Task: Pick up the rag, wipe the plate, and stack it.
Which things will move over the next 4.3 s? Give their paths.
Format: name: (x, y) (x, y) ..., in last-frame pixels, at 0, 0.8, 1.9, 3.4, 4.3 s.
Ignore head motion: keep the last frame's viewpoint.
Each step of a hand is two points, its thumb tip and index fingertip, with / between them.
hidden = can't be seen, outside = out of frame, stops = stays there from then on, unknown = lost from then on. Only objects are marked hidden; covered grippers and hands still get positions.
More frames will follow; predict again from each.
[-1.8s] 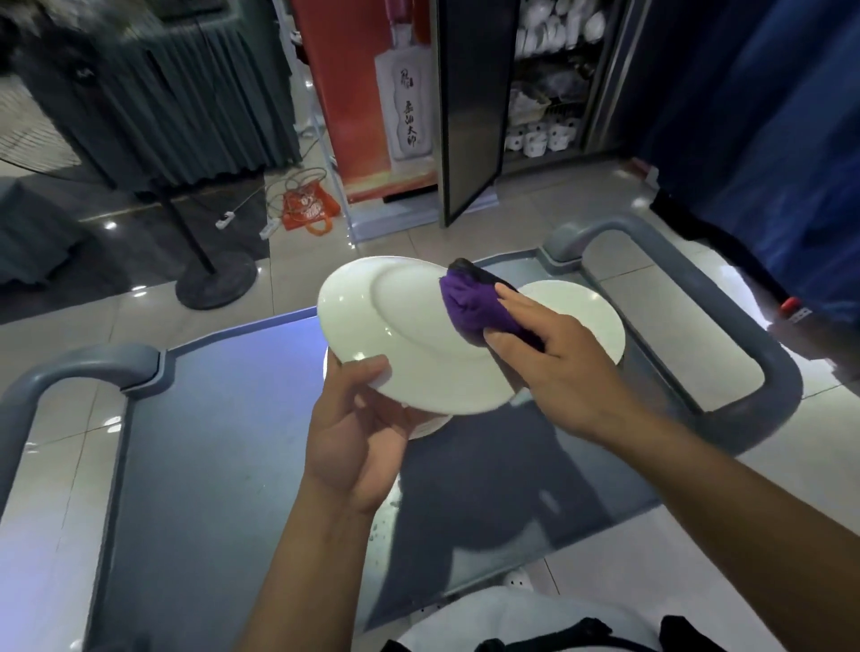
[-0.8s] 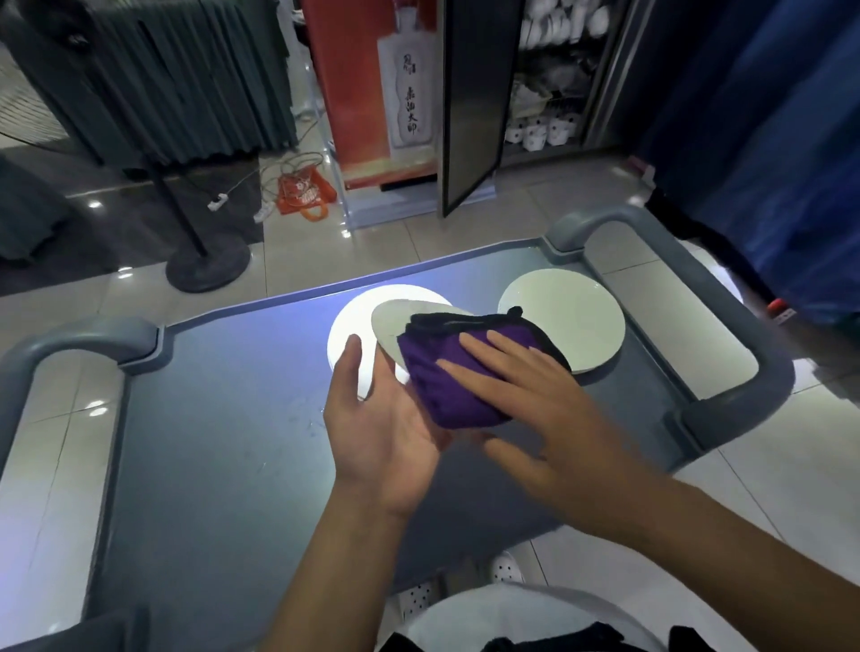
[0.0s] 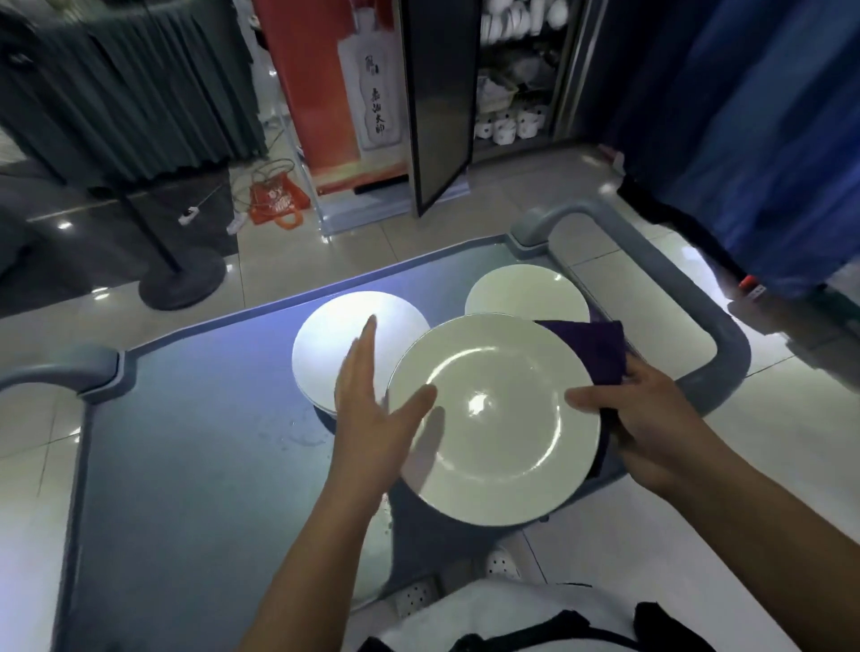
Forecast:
white round plate: (493, 419) (469, 372) (420, 368) (327, 426) (499, 422)
purple rag with dark trim: (594, 370) (480, 295) (431, 305) (509, 477) (510, 494)
left hand: (438, 374)/(382, 308) (440, 429)/(428, 338) (417, 432)/(374, 318) (271, 504)/(302, 452) (436, 464)/(442, 399)
right hand: (562, 399)/(564, 358) (480, 343)/(438, 299) (401, 291)/(378, 279) (488, 531)/(481, 496) (591, 362)/(572, 384)

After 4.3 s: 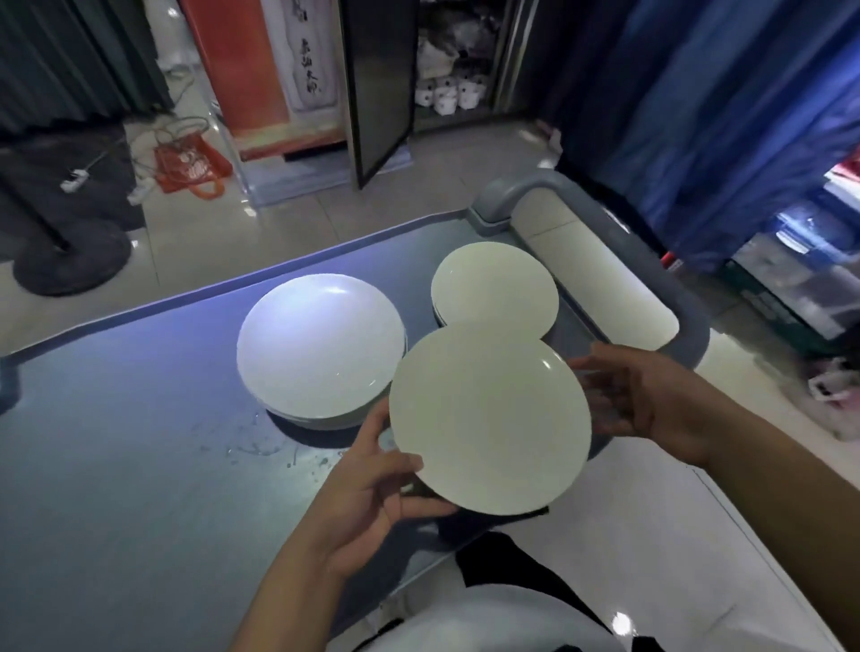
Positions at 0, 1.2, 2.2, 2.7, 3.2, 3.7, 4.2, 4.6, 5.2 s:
white round plate: (489, 418) (497, 301) (501, 292) stops
white round plate: (321, 345) (321, 345) (321, 345) (324, 348) (328, 331) (334, 266) (317, 254) (345, 221) (345, 321)
left hand: (430, 474)/(426, 397) (472, 312)/(484, 282) (281, 368)/(240, 317) (285, 400)/(242, 345) (262, 353)/(231, 322) (261, 294)/(279, 280) (272, 296)/(259, 272) (291, 288)/(270, 229) (273, 383)/(241, 305)
right hand: (584, 348)/(563, 372) (553, 265)/(547, 258) (416, 314)/(419, 297) (390, 316)/(391, 318) (401, 340)/(397, 311) (402, 294)/(404, 253) (392, 276)/(375, 236) (432, 263)/(426, 214) (439, 324)/(423, 300)

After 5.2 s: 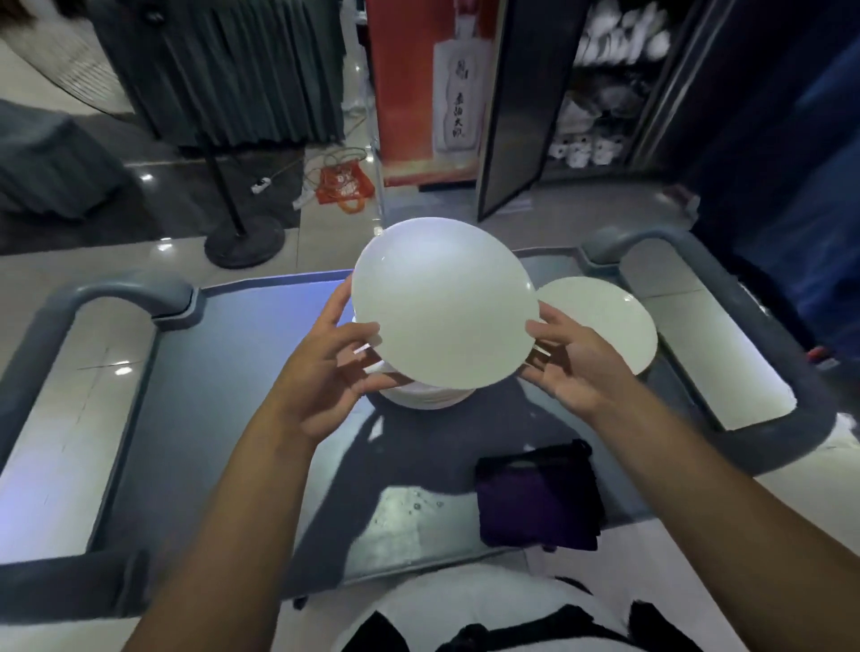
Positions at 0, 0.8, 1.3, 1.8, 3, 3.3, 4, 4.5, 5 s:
white round plate: (445, 304) (374, 538) (431, 565) (520, 379) (442, 247) (346, 225) (335, 258) (351, 286) (334, 286)
purple rag with dark trim: (539, 497) (532, 489) (541, 486) (640, 381) (434, 162) (350, 260) (522, 270) (390, 149) (403, 323)
left hand: (381, 333)/(374, 269) (368, 636)/(327, 569) outside/(395, 621) (511, 487)/(457, 386) (433, 346)/(359, 158) (325, 331)/(272, 182) (294, 324)/(228, 214) (293, 361)/(283, 230) (298, 352)/(255, 248)
right hand: (523, 327)/(514, 304) (527, 544)/(496, 484) (519, 517)/(516, 506) (690, 366)/(681, 343) (404, 82)/(358, 57) (317, 233)/(257, 227) (495, 225)/(462, 206) (314, 219)/(308, 151) (380, 383)/(337, 357)

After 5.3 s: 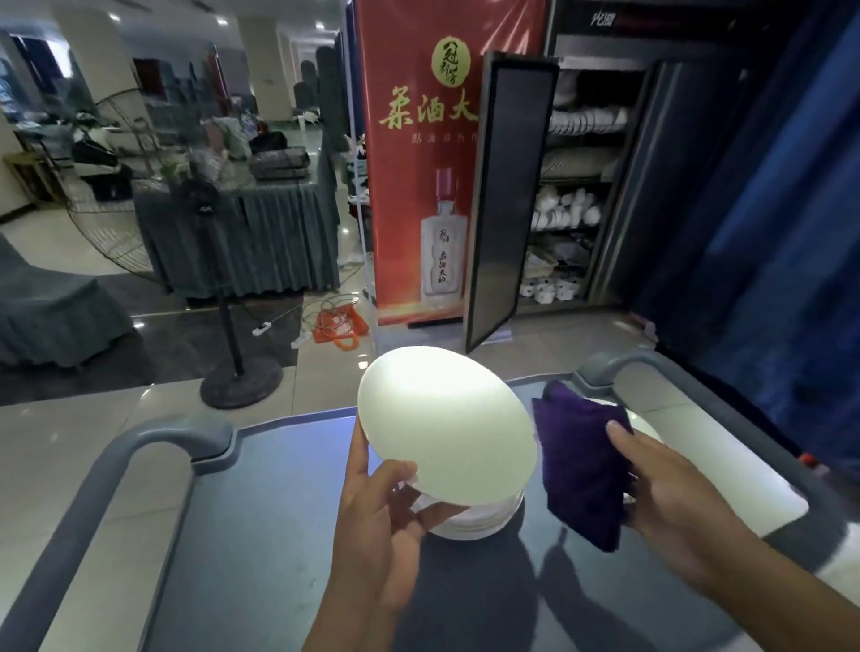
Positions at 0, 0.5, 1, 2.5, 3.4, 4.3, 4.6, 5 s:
white round plate: (447, 425) (488, 449) (450, 450) (536, 484) (615, 491) (681, 419) (675, 425) (665, 443)
purple rag with dark trim: (585, 461) (472, 395) (448, 375) (570, 503) (684, 452) (716, 382) (768, 394) (742, 462)
left hand: (422, 461)/(380, 399) (456, 502)/(455, 403) (401, 485)/(396, 411) (528, 514)/(488, 457) (610, 524)/(541, 468) (720, 493)/(694, 401) (720, 479)/(669, 374) (737, 456)/(621, 415)
right hand: (601, 431)/(577, 422) (453, 466)/(431, 380) (440, 412)/(412, 368) (586, 578)/(548, 501) (680, 473)/(636, 446) (716, 349)/(680, 347) (759, 408)/(747, 394) (765, 526)/(754, 474)

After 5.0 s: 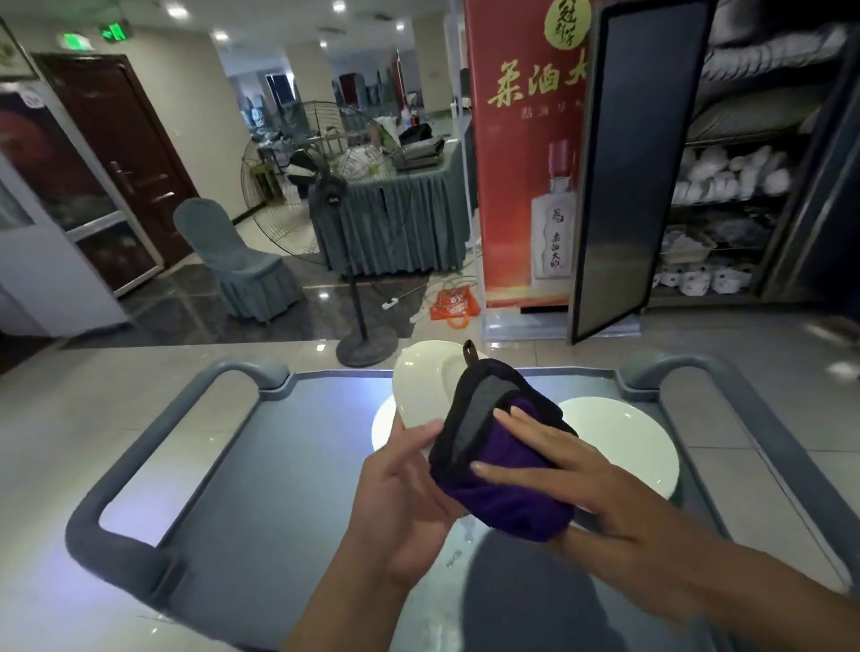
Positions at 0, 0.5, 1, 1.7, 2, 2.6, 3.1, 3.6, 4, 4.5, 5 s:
white round plate: (457, 419) (477, 422) (453, 451) (445, 457) (439, 427) (482, 471) (407, 434) (462, 419) (416, 398) (422, 398) (426, 430)
purple rag with dark trim: (503, 449) (613, 475) (545, 395) (485, 364) (534, 443) (482, 408) (467, 453) (490, 384) (421, 398) (548, 493) (454, 436)
left hand: (464, 434)/(470, 394) (412, 418)/(443, 384) (438, 510)/(433, 428) (392, 526)/(409, 425) (438, 465)/(421, 399) (454, 524)/(460, 442) (409, 480)/(389, 411) (481, 482)/(466, 387) (402, 400)/(428, 378) (380, 378)/(408, 365) (405, 395)/(428, 398)
right hand: (523, 522)/(478, 456) (632, 454)/(614, 432) (535, 384)/(520, 358) (491, 391)/(463, 360) (531, 493)/(532, 414) (502, 463)/(450, 401) (465, 502)/(462, 436) (475, 361)/(465, 353) (402, 443)/(404, 372) (557, 455)/(564, 451) (468, 480)/(447, 414)

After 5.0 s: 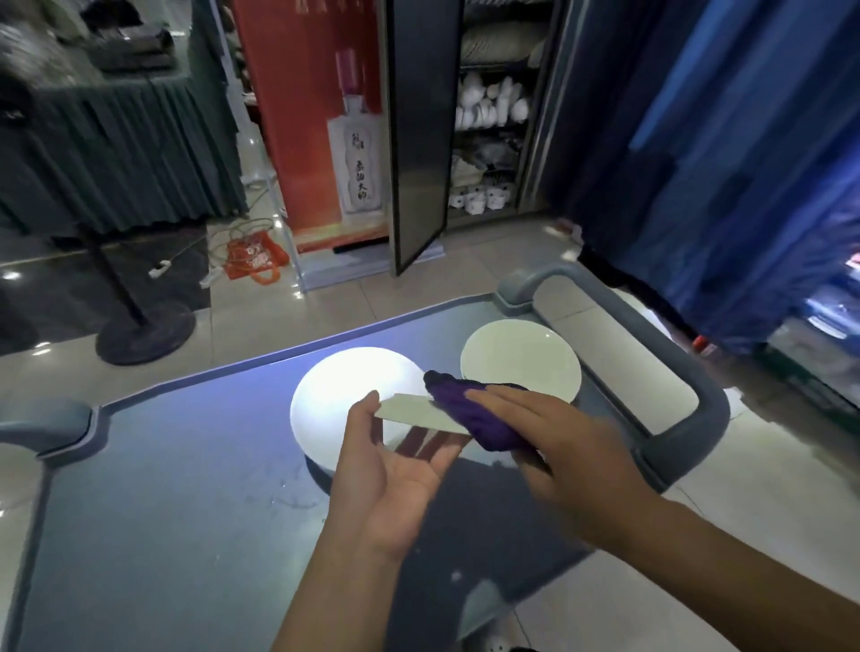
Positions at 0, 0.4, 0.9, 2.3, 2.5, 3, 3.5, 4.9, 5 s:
white round plate: (437, 415) (444, 428) (401, 436) (365, 484) (352, 481) (345, 466) (388, 492) (545, 368) (539, 357)
purple rag with dark trim: (481, 410) (553, 431) (485, 329) (358, 510) (372, 544) (548, 538) (536, 547) (540, 502) (540, 502)
left hand: (401, 384)/(413, 378) (384, 445)/(350, 398) (368, 513)/(358, 408) (309, 531)/(325, 450) (313, 518)/(294, 445) (321, 521)/(304, 457) (349, 549)/(352, 489) (500, 405)/(493, 380) (490, 392)/(489, 365)
right hand: (510, 449)/(471, 390) (521, 413)/(517, 386) (475, 351)/(463, 315) (323, 515)/(310, 515) (315, 593)/(322, 570) (541, 507)/(532, 495) (493, 614)/(486, 568) (587, 337)/(579, 350) (576, 327)/(569, 334)

